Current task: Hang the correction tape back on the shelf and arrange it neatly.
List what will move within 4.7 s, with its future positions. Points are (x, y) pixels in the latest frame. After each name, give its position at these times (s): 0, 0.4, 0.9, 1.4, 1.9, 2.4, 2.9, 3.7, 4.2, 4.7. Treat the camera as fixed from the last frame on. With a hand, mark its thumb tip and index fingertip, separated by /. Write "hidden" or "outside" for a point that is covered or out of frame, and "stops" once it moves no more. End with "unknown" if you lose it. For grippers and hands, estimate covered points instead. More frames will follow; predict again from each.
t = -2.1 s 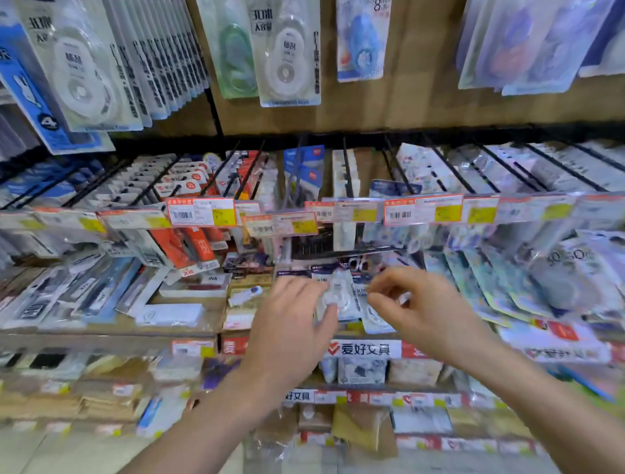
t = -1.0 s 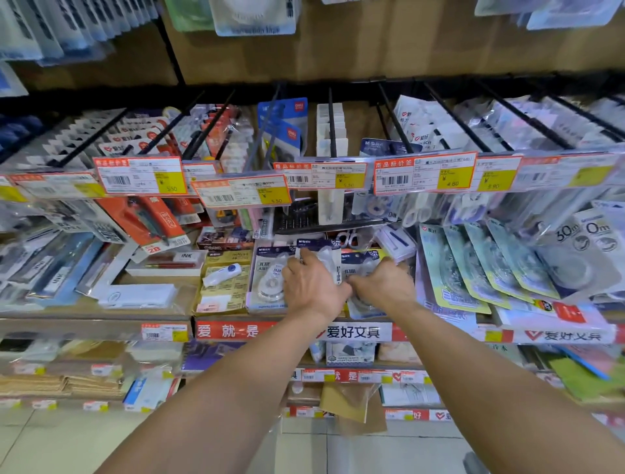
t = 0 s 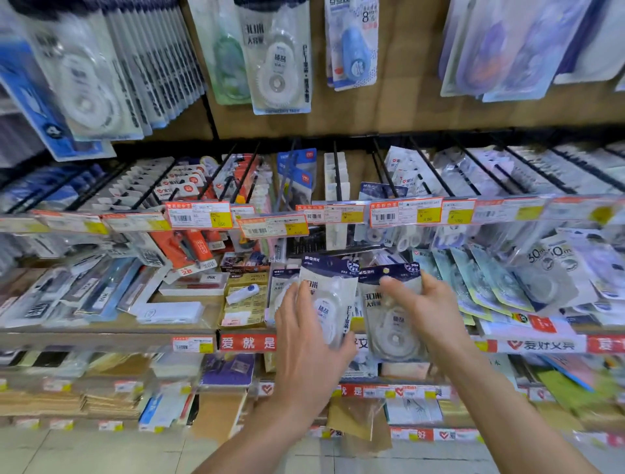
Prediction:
white correction tape pack with navy header: (393, 315) (379, 266) (311, 85) (235, 27) (240, 35) (252, 29) outside outside hidden hidden
white correction tape pack with navy header: (327, 301) (297, 284) (268, 216) (257, 194) (252, 186) (246, 180) (264, 167) (261, 113) (247, 65) (256, 66)
left hand: (353, 326)/(302, 275) (338, 322)/(263, 257) (321, 250)/(235, 186) (302, 224)/(221, 167) (299, 216)/(214, 159) (294, 212)/(209, 146) (304, 200)/(227, 139) (310, 211)/(229, 157) (307, 227)/(254, 178) (309, 228)/(262, 181)
right hand: (380, 278)/(391, 296) (374, 220)/(369, 218) (311, 51)/(314, 41) outside outside outside (299, 5)/(315, 8) (254, 48)/(251, 39) outside outside

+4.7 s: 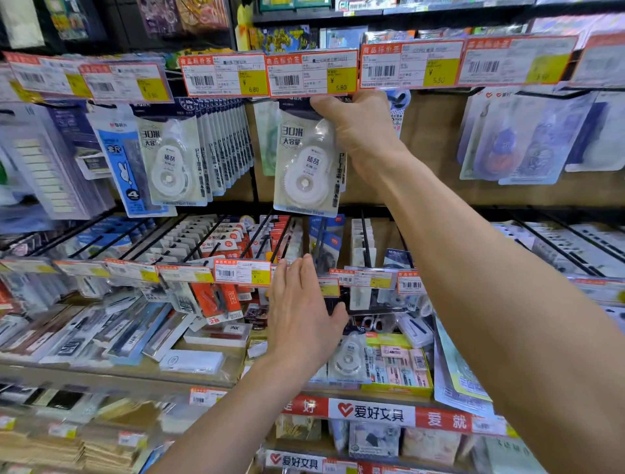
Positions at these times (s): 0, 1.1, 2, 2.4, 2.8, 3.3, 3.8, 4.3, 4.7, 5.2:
white correction tape pack with navy header: (348, 358) (348, 358) (348, 358) (348, 358) (348, 358) (348, 358) (348, 348) (371, 350) (380, 373) (387, 348)
white correction tape pack with navy header: (321, 351) (321, 351) (321, 351) (321, 351) (321, 351) (321, 351) (322, 339) (333, 340) (344, 353) (349, 351)
left hand: (341, 292)/(302, 246) (343, 292)/(301, 246) (339, 300)/(313, 257) (340, 307)/(316, 263) (337, 382)/(319, 340) (333, 357)/(307, 341) (325, 356)/(294, 347) (324, 365)/(291, 337) (332, 396)/(295, 353) (331, 398)/(278, 347)
right hand: (314, 104)/(312, 97) (316, 103)/(315, 96) (333, 158)/(351, 135) (368, 274)/(371, 253) (403, 389)/(399, 375) (354, 357)/(367, 352) (338, 349)/(373, 336) (360, 348)/(385, 341) (371, 355)/(388, 365) (379, 322)/(391, 334)

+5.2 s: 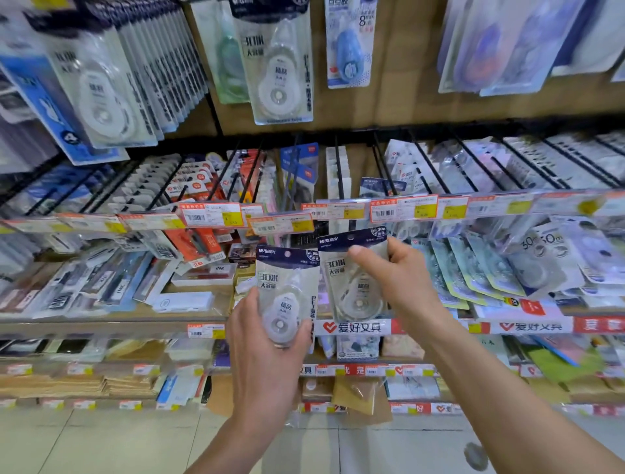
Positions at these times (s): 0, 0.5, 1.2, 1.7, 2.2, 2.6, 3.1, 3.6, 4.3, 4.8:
white correction tape pack with navy header: (356, 277) (334, 204) (271, 68) (257, 72) (270, 72) (270, 59) (270, 59) hidden hidden hidden
white correction tape pack with navy header: (286, 296) (251, 239) (240, 189) (237, 183) (244, 182) (257, 169) (276, 157) (273, 77) stops
left hand: (310, 322)/(256, 284) (287, 268)/(221, 229) (277, 219)/(205, 178) (273, 211)/(200, 170) (278, 211)/(203, 168) (289, 199)/(212, 152) (307, 188)/(228, 141) (308, 209)/(267, 175) (307, 223)/(277, 186) (305, 223)/(276, 187)
right hand: (351, 252)/(363, 262) (335, 162)/(336, 170) (271, 17)/outside (255, 8)/outside (277, 13)/outside outside/(317, 2) (275, 116)/(277, 117) (264, 15)/outside (265, 14)/outside (280, 9)/(268, 3)

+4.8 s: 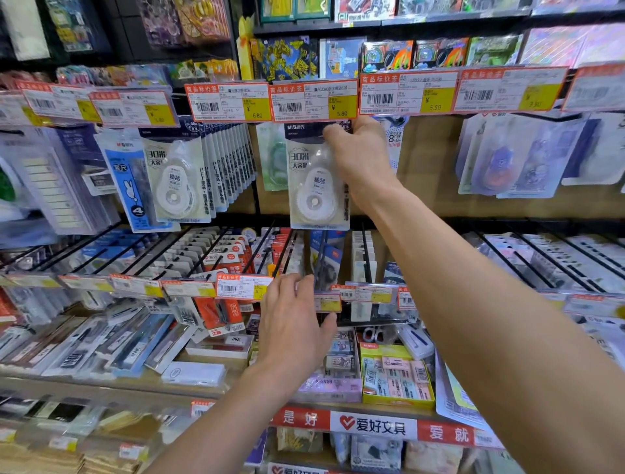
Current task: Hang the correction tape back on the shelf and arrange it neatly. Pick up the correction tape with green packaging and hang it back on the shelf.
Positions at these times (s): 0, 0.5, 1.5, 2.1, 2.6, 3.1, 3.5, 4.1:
left hand: (335, 303)/(308, 267) (334, 308)/(308, 270) (351, 418)/(338, 375) outside/(339, 455) (397, 462)/(385, 411) outside/(454, 429) (515, 424)/(486, 394) (504, 390)/(490, 382)
right hand: (330, 132)/(321, 129) (328, 135)/(342, 122) (406, 452)/(401, 425) outside outside outside/(561, 462) (553, 408)/(555, 397) (535, 390)/(547, 389)

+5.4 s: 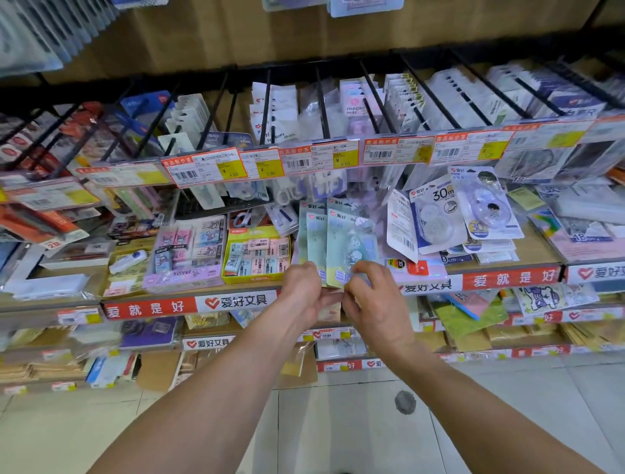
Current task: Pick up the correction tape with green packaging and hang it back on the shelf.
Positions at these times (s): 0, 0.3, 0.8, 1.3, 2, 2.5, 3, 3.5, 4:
green correction tape pack: (352, 248) (355, 267) (319, 307) (277, 324) (223, 251) (285, 150) (315, 167) (331, 162) (352, 143)
green correction tape pack: (318, 246) (320, 261) (282, 293) (231, 292) (154, 225) (174, 190) (199, 198) (229, 191) (229, 180)
left hand: (309, 269)/(328, 269) (308, 290)/(333, 290) (299, 326)/(307, 315) (238, 367)/(253, 331) (122, 284)/(157, 271) (141, 238)/(154, 226) (171, 246)/(182, 232) (198, 238)/(212, 223) (195, 230)/(196, 216)
right hand: (348, 290)/(355, 290) (344, 316)/(353, 321) (306, 383)/(308, 377) (306, 268)/(304, 260) (203, 158)/(212, 155) (256, 26)/(262, 12) (311, 74)/(310, 59) (335, 75)/(332, 58) (356, 40)/(361, 21)

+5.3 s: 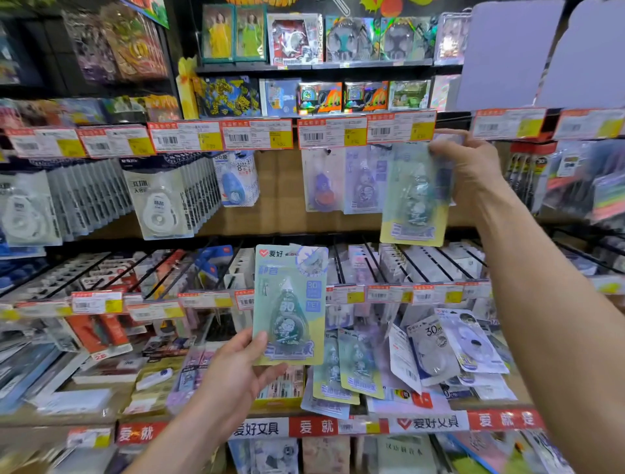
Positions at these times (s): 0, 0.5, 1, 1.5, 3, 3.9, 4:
green correction tape pack: (417, 193) (387, 195) (384, 190) (364, 182) (352, 180) (352, 180) hidden
green correction tape pack: (290, 304) (303, 297) (301, 291) (313, 280) (384, 200) (377, 184) (369, 180)
left hand: (268, 332)/(274, 324) (283, 324)/(288, 317) (280, 318)/(287, 309) (291, 306)/(297, 297) (339, 339)/(342, 344) (342, 369)/(333, 361) (341, 370)/(333, 362)
right hand: (427, 147)/(435, 141) (394, 152)/(398, 147) (386, 149)/(394, 149) (372, 145)/(390, 156) (388, 164)/(399, 156) (384, 147)/(394, 138) (381, 147)/(396, 139)

